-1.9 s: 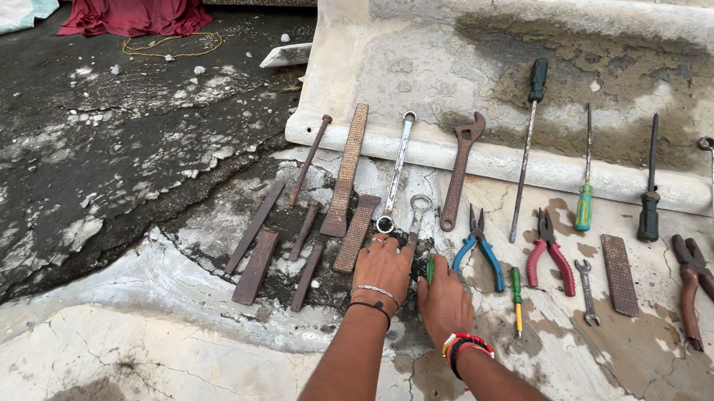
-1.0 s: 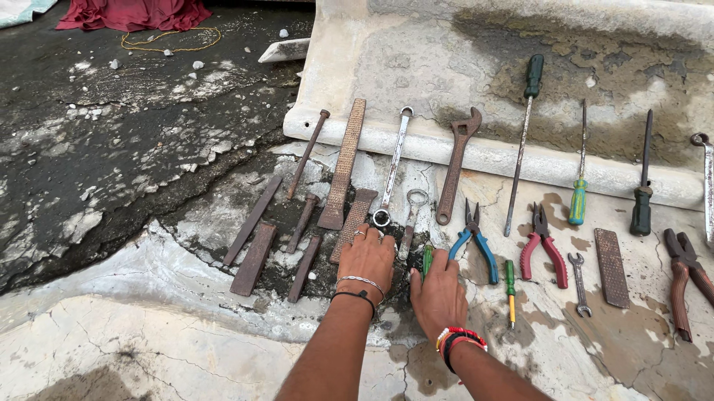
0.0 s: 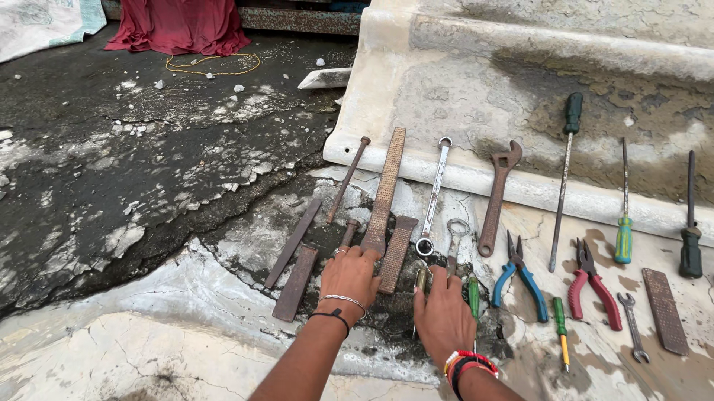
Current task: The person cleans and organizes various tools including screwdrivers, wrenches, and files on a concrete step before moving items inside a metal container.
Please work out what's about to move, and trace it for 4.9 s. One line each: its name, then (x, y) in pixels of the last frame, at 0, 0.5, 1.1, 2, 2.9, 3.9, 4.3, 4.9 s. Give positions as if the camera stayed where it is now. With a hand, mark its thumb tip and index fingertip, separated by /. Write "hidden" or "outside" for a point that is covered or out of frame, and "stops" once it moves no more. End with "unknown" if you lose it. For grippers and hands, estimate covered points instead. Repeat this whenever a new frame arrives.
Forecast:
left hand: (376, 282)/(375, 257) (387, 267)/(388, 246) (389, 271)/(375, 258) (397, 281)/(388, 273) (390, 259)/(379, 247) (322, 275)/(307, 262) (326, 272)/(311, 257) (374, 246)/(355, 211)
right hand: (419, 289)/(435, 270) (419, 290)/(431, 275) (425, 272)/(442, 261) (407, 278)/(401, 259) (406, 261)/(400, 223) (339, 263)/(330, 231) (343, 263)/(336, 232) (396, 253)/(398, 217)

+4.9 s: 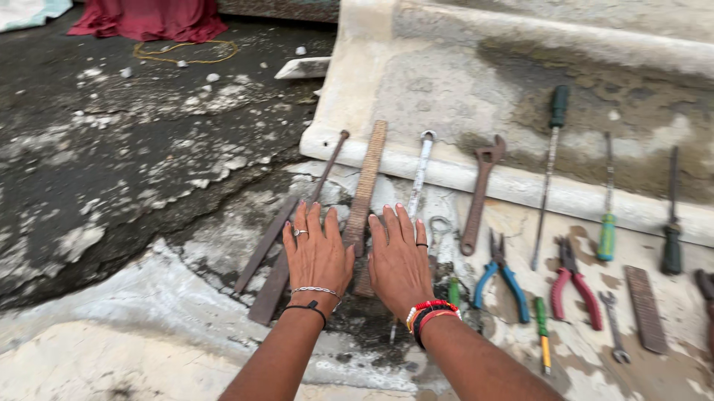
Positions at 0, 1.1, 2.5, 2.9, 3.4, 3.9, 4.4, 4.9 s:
left hand: (351, 247)/(330, 209) (669, 331)/(659, 292) outside/(706, 349) outside/(703, 346) outside outside outside (612, 312)/(610, 291)
right hand: (374, 255)/(375, 216) outside outside outside outside outside outside outside

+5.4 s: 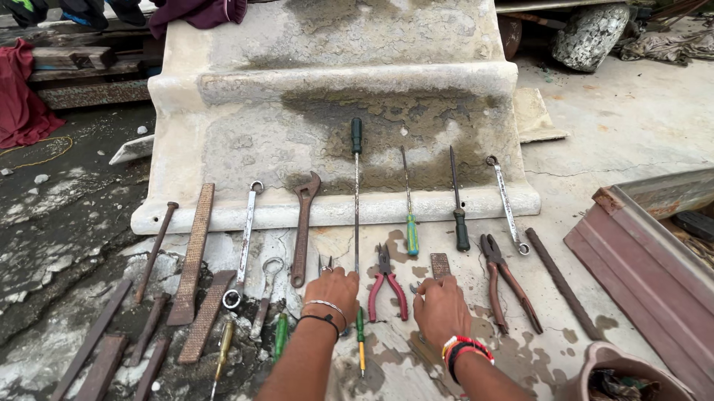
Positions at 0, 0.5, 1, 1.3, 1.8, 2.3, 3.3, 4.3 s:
small open-ended wrench: (415, 292) hidden hidden hidden hidden hidden (422, 310) (424, 308)
left hand: (354, 304)/(348, 285) (361, 335)/(364, 288) (371, 327)/(367, 299) (371, 313)/(369, 300) (374, 318)/(372, 301) (364, 302)/(366, 291) (391, 328)/(386, 293) (424, 328)/(419, 294)
right hand: (419, 298)/(422, 293) (394, 299)/(405, 284) (396, 299)/(404, 286) (396, 300)/(406, 287) (398, 299)/(405, 287) (401, 302)/(408, 281) (411, 352)/(420, 319) (441, 312)/(461, 297)

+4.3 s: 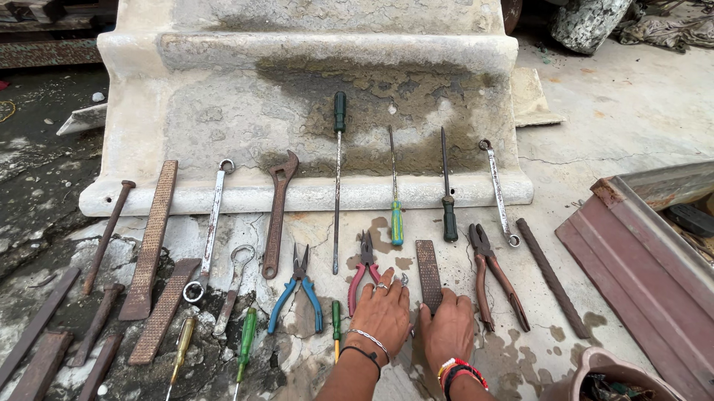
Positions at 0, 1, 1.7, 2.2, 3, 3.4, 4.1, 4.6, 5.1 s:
small open-ended wrench: (406, 301) (406, 301) (406, 303) (410, 296) (407, 284) stops
short rectangular rusty file: (430, 276) (430, 262) stops
left hand: (405, 324)/(401, 288) (401, 326)/(391, 290) (381, 310)/(381, 285) (378, 311)/(380, 286) (361, 295)/(363, 266) (237, 306)/(227, 241) (99, 317)/(71, 314) (100, 315)/(76, 321) (99, 311)/(76, 313)
right hand: (424, 307)/(446, 291) (427, 291)/(451, 273) (402, 313)/(404, 294) (406, 309)/(408, 287) (383, 294)/(393, 269) (297, 291)/(308, 249) (143, 310)/(143, 272) (127, 306)/(120, 272) (132, 309)/(127, 275)

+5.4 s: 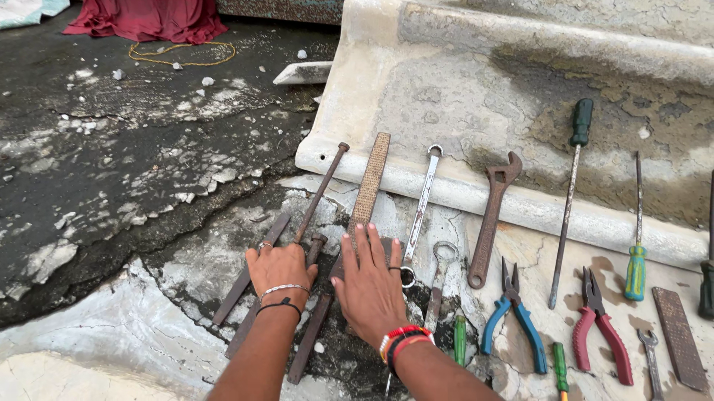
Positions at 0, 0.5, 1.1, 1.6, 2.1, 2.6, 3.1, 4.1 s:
thin dark flat file: (249, 273) (249, 273) (249, 273) (257, 260) (248, 272) (250, 260) (252, 256) (249, 253)
left hand: (315, 271)/(294, 268) (318, 273)/(300, 270) (305, 263)/(285, 260) (251, 285)/(237, 268) (251, 281)/(243, 268) (246, 278)/(238, 265) (253, 271)/(240, 264) (255, 267)/(236, 267)
right hand: (335, 280)/(348, 235) (342, 263)/(358, 219) (343, 265)/(358, 222) (273, 262)/(278, 221) (252, 270)/(254, 230) (261, 268)/(267, 227) (265, 267)/(271, 225) (277, 264)/(287, 222)

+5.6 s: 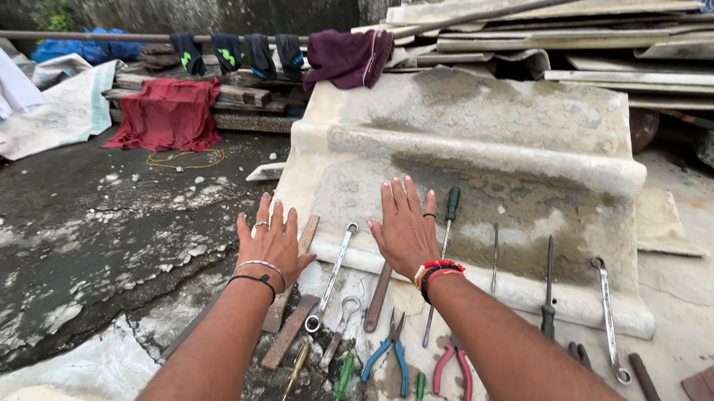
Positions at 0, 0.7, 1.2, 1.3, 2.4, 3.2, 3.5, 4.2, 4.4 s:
long rusty bolt: (236, 249) (236, 249) (236, 249) (236, 249) (236, 249) (271, 259) (271, 257) (278, 263) (275, 257)
left hand: (314, 255)/(292, 209) (277, 222)/(276, 191) (267, 222)/(270, 197) (265, 225)/(269, 200) (278, 241)/(274, 238) (283, 260)/(280, 267) (285, 258)/(286, 260) (285, 257)/(285, 259) (276, 242)/(272, 238)
right hand: (370, 222)/(387, 183) (329, 212)/(340, 183) (311, 237)/(324, 229) (320, 242)/(334, 236) (291, 246)/(297, 240) (285, 268)/(288, 275) (284, 266)/(285, 271) (286, 264)/(294, 265) (296, 255)/(301, 256)

